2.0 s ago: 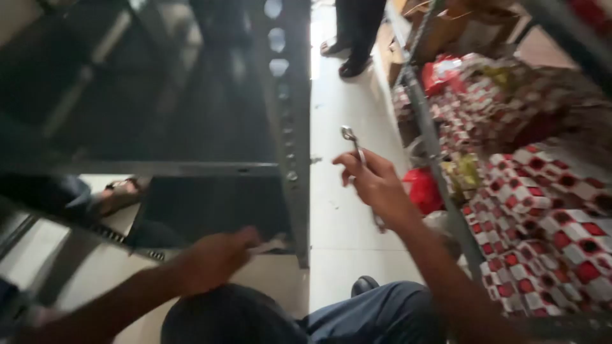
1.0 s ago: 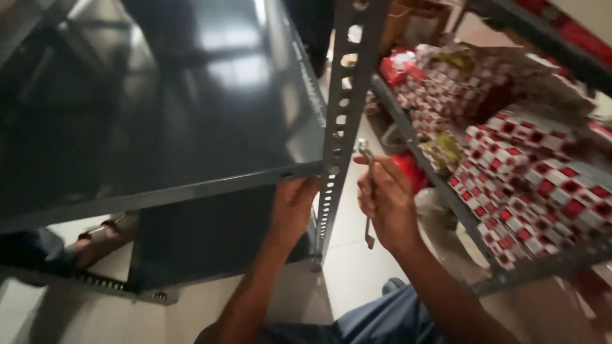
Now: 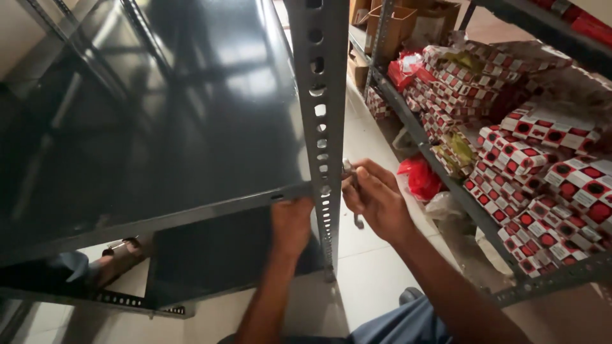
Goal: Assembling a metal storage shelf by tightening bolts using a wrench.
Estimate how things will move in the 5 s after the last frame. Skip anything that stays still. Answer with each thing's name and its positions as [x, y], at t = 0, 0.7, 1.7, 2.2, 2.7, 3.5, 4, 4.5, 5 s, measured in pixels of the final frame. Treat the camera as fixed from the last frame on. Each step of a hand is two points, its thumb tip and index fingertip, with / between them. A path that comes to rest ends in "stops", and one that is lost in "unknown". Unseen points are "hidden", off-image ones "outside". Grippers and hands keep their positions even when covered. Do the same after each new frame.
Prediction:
long silver ring spanner: [354, 194] [352, 200] [363, 220] [367, 225] [352, 190] [348, 202] [354, 220] [359, 226] [347, 185]
left hand: [313, 195]/[317, 194] [314, 201]/[320, 194] [320, 185]/[325, 181] [319, 181]/[332, 174] [317, 186]/[326, 191] [315, 188]/[323, 188] [320, 192]/[328, 190] [314, 181]/[323, 181] [316, 182]/[327, 183]
right hand: [366, 169]/[349, 173] [358, 174]/[343, 185] [366, 210]/[362, 233] [368, 201]/[360, 231] [362, 169]/[343, 184] [362, 175]/[352, 211] [352, 189]/[353, 223] [362, 183]/[354, 223] [356, 167]/[346, 195]

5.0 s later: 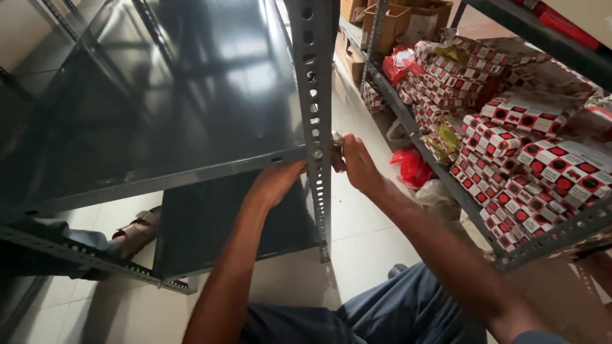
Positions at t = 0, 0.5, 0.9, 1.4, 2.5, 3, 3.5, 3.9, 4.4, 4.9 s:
long silver ring spanner: [340, 153] [360, 162] [363, 152] [366, 158] [342, 172] [347, 166] [357, 185] [353, 182] [356, 185] [364, 194]
left hand: [311, 151]/[322, 155] [301, 150]/[309, 148] [306, 147]/[318, 142] [303, 149]/[309, 143] [309, 158]/[316, 162] [316, 157]/[324, 160] [313, 152]/[322, 154] [313, 144]/[325, 147] [316, 149]/[326, 150] [316, 152]/[325, 153]
right hand: [347, 135]/[340, 164] [363, 157]/[357, 141] [365, 159]/[373, 146] [368, 159]/[368, 132] [345, 166]/[340, 143] [349, 166]/[347, 139] [354, 166]/[345, 140] [352, 164]/[350, 134] [350, 165]/[343, 138] [355, 166]/[342, 141]

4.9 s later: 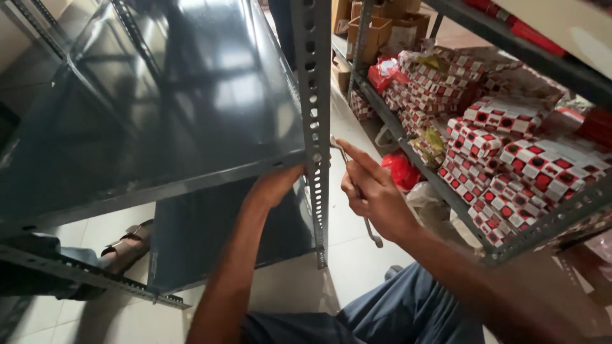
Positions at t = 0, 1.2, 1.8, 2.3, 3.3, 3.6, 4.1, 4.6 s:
long silver ring spanner: [358, 192] [374, 189] [408, 125] [370, 174] [344, 179] [381, 146] [391, 110] [365, 173]
left hand: [311, 154]/[318, 155] [301, 158]/[305, 157] [298, 168]/[291, 167] [289, 151]/[295, 148] [287, 152]/[297, 154] [287, 152]/[299, 155] [286, 153]/[295, 151] [281, 151]/[291, 150]
right hand: [350, 165]/[336, 143] [368, 177]/[356, 185] [356, 157]/[356, 150] [347, 163]/[344, 158] [334, 169]/[332, 175] [352, 146]/[362, 148] [341, 145]/[358, 136] [342, 167]/[344, 167]

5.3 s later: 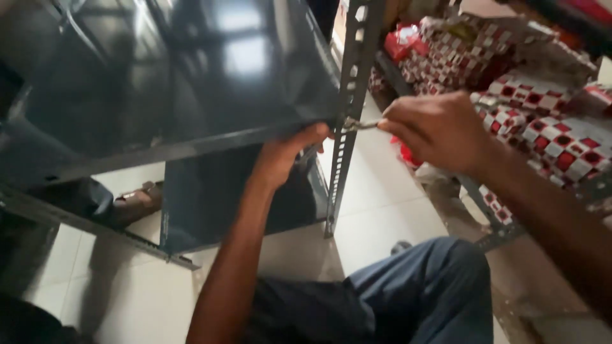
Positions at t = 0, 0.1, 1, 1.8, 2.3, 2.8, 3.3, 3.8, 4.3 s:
long silver ring spanner: [411, 119] [408, 128] [363, 161] [449, 122] [450, 66] [444, 72] [334, 173] [340, 179] [446, 108]
small silver open-end wrench: [306, 153] [309, 153] [319, 151] [319, 148] [319, 145] [319, 145] [319, 148] stops
left hand: [323, 129]/[327, 127] [321, 128]/[323, 126] [333, 131]/[332, 128] [329, 137]/[330, 119] [315, 122]/[324, 115] [316, 123]/[319, 120] [317, 125]/[323, 125] [316, 124]/[326, 120] [318, 125]/[328, 125]
right hand: [383, 126]/[394, 124] [377, 135]/[386, 136] [364, 153]/[354, 159] [399, 139]/[386, 131] [396, 130]/[374, 116] [407, 129]/[386, 111] [342, 164]/[331, 164] [347, 177]/[339, 169] [384, 137]/[369, 130]

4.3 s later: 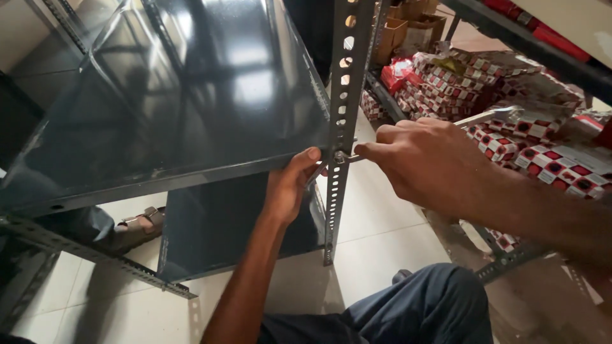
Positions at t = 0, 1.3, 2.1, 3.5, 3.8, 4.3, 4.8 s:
long silver ring spanner: [427, 133] [426, 100] [363, 103] [344, 191] [383, 179] [427, 136] [410, 156]
left hand: [314, 150]/[323, 150] [311, 147]/[319, 148] [313, 148]/[318, 144] [317, 158]/[321, 157] [316, 165]/[319, 157] [313, 168]/[311, 155] [319, 169]/[319, 156]
right hand: [375, 159]/[361, 154] [374, 146]/[359, 143] [364, 156]/[371, 155] [346, 187]/[338, 181] [364, 173]/[357, 163] [375, 160]/[366, 156] [366, 165]/[361, 159]

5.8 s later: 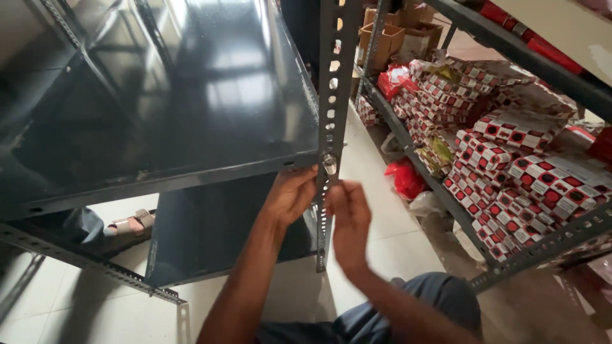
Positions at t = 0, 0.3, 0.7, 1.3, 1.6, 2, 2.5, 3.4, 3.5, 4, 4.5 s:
long silver ring spanner: [333, 199] [331, 200] [334, 194] [414, 145] [414, 121] [401, 104] [339, 193] [333, 238] [341, 231] [359, 221] [383, 218]
small silver open-end wrench: hidden hidden hidden hidden hidden hidden hidden [291, 213] [294, 215] [300, 186] hidden
left hand: [316, 167]/[322, 159] [318, 166]/[327, 166] [319, 167]/[324, 163] [317, 168]/[322, 171] [323, 172]/[324, 167] [327, 173]/[325, 169] [324, 173]/[327, 173] [267, 199]/[270, 191] [266, 207]/[255, 196] [300, 188]/[300, 168] [316, 175]/[326, 174]
right hand: [328, 191]/[324, 192] [335, 195]/[325, 190] [340, 192]/[330, 188] [371, 165]/[373, 162] [371, 166]/[358, 155] [360, 159]/[347, 147] [339, 193]/[331, 198] [313, 236]/[320, 246] [322, 234]/[318, 243] [353, 201]/[342, 212] [378, 200]/[363, 209]

